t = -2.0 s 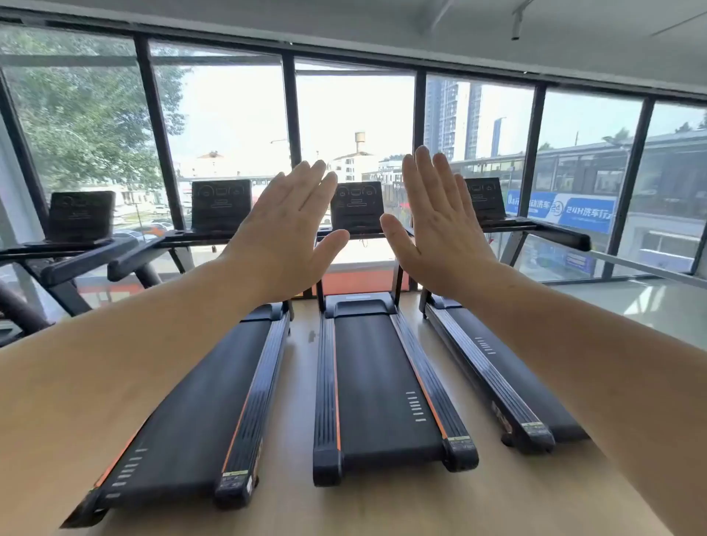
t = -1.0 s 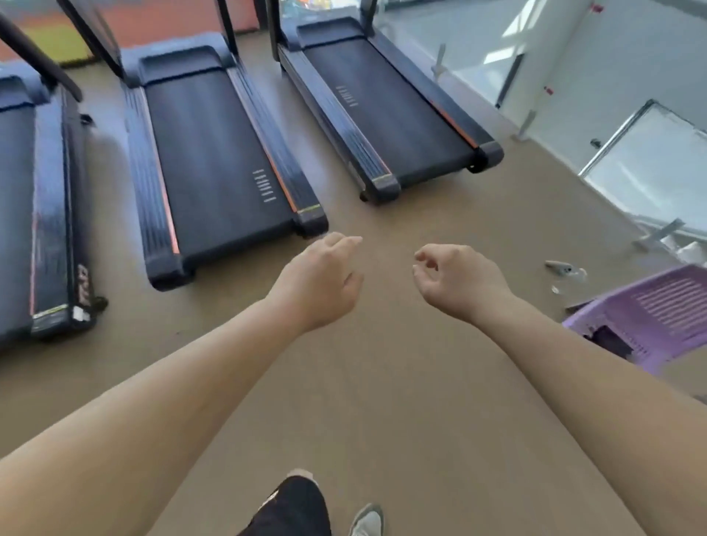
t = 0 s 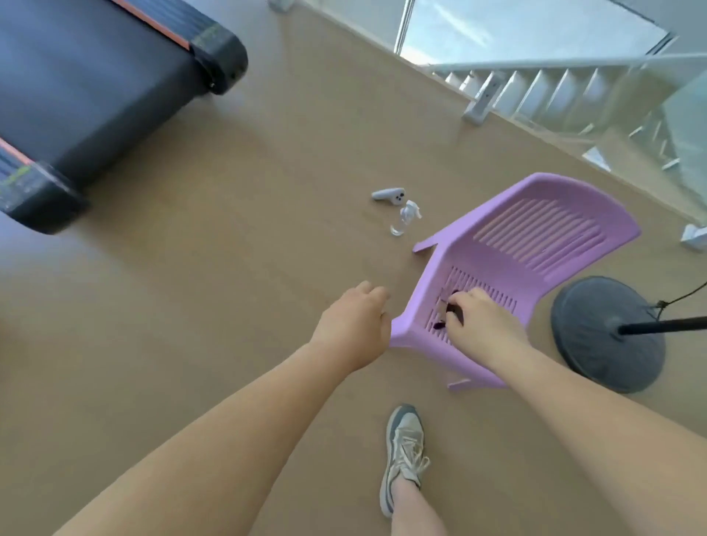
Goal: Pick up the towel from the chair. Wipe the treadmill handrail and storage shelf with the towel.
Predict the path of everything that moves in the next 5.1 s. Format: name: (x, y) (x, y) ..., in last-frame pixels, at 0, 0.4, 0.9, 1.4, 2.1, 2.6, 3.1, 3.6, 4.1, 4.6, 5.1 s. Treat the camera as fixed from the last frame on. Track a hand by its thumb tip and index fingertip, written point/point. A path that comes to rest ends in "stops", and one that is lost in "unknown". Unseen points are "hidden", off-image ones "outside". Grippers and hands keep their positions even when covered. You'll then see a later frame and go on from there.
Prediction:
maroon and dark gray towel: (455, 309) (455, 309) (448, 300) (41, 354) hidden hidden hidden hidden hidden hidden hidden
left hand: (382, 312)/(382, 295) (425, 328)/(426, 317) (410, 323)/(411, 304) (19, 384)/(25, 326) unknown
right hand: (454, 309)/(451, 310) (457, 328)/(450, 315) (449, 307)/(443, 299) (28, 344)/outside unknown

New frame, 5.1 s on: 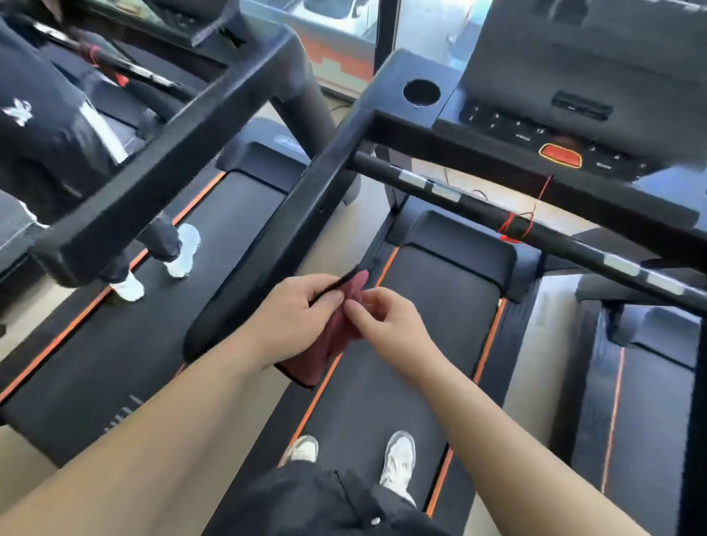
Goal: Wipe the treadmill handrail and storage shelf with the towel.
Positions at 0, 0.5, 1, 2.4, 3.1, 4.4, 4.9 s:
maroon and dark gray towel: (326, 337) (216, 322) (224, 299) (265, 234) (318, 191) (350, 133) (360, 137)
left hand: (336, 292)/(354, 296) (208, 289)/(215, 291) (197, 279)/(202, 297) (288, 257)/(262, 225) (326, 203)/(309, 160) (355, 156)/(345, 129) (367, 136)/(348, 109)
right hand: (347, 305)/(352, 307) (231, 315)/(252, 283) (215, 293)/(221, 281) (336, 229)/(325, 209) (381, 187)/(402, 173) (398, 174)/(408, 166) (407, 131)/(415, 135)

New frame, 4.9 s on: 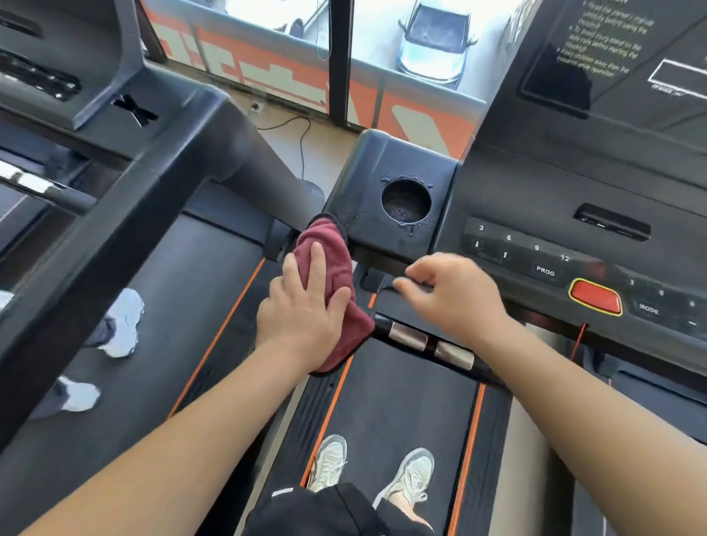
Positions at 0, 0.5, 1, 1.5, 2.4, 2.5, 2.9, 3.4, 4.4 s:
maroon and dark gray towel: (331, 287) (339, 264) (345, 226) (363, 197) (376, 197) (374, 200) (410, 193) (418, 175) (378, 179)
left hand: (341, 289)/(310, 244) (344, 267)/(316, 225) (364, 241)/(342, 209) (377, 216)/(362, 185) (395, 179)/(388, 150) (396, 186)/(391, 156) (440, 182)/(444, 155) (448, 187)/(447, 158) (385, 163)/(366, 132)
right hand: (398, 283)/(407, 281) (429, 226)/(447, 198) (443, 222)/(460, 193) (450, 216)/(458, 200) (454, 214)/(464, 193) stops

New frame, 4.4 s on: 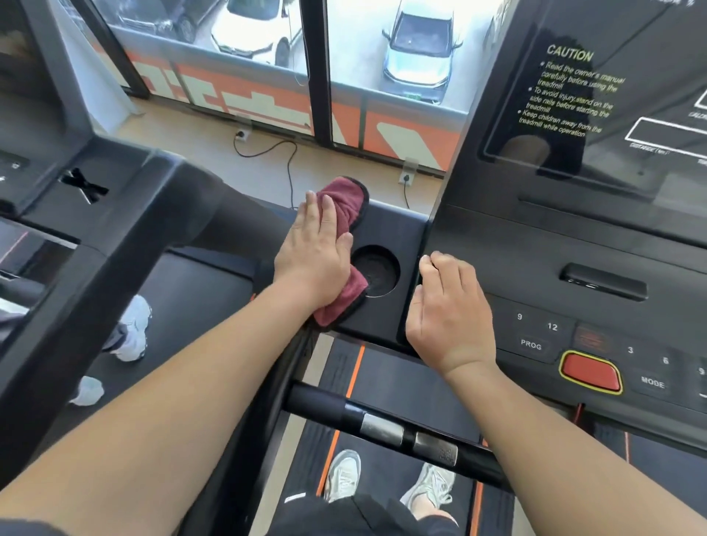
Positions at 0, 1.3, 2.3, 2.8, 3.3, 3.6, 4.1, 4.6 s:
maroon and dark gray towel: (340, 249) (355, 300) (350, 274) (359, 259) (371, 299) (322, 250) (366, 219) (346, 246)
left hand: (345, 233)/(324, 198) (376, 298)/(380, 274) (374, 281)/(381, 255) (352, 293)/(382, 272) (382, 280)/(378, 290) (316, 235)/(312, 223) (372, 212)/(368, 182) (370, 254)/(386, 224)
right hand: (426, 289)/(434, 261) (427, 288)/(434, 260) (427, 290)/(435, 262) (425, 290)/(432, 260) (423, 291)/(431, 262) (426, 289)/(430, 285) (420, 280)/(424, 260) (420, 282)/(425, 266)

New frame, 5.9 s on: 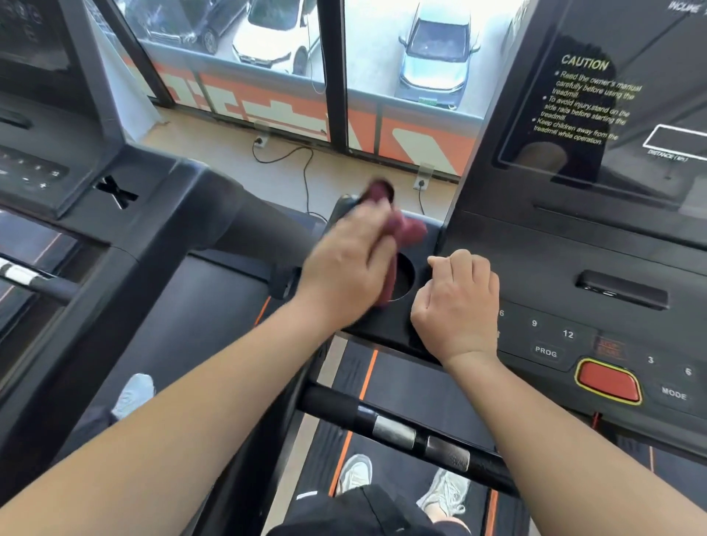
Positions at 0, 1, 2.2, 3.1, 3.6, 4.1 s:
maroon and dark gray towel: (389, 234) (369, 254) (335, 267) (312, 333) (325, 434) (340, 446)
left hand: (386, 239)/(389, 214) (373, 269)/(357, 248) (332, 291)/(308, 251) (306, 355)/(283, 311) (364, 457)/(346, 393) (340, 415)/(363, 377)
right hand: (437, 288)/(438, 273) (440, 287)/(438, 271) (438, 283)/(438, 269) (443, 426)/(441, 420) (464, 494)/(495, 447) (479, 486)/(497, 467)

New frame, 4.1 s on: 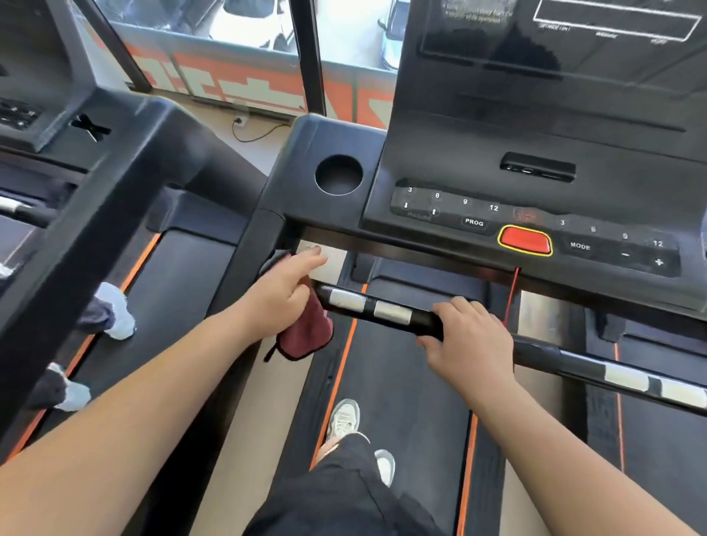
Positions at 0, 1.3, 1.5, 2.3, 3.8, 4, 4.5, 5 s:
maroon and dark gray towel: (300, 315) (411, 332) (345, 319) (439, 333) (367, 319) (363, 312) (343, 318) (371, 327)
left hand: (299, 287)/(319, 260) (422, 316)/(393, 317) (345, 287)/(328, 292) (453, 322)/(408, 318) (360, 298)/(357, 292) (355, 290)/(343, 295) (338, 278)/(337, 290) (377, 287)/(371, 291)
right hand: (422, 340)/(437, 323) (425, 336)/(431, 316) (443, 364)/(466, 316) (503, 371)/(512, 346) (475, 353)/(502, 334) (417, 354)/(435, 309) (406, 327)/(419, 311) (406, 330)/(417, 306)

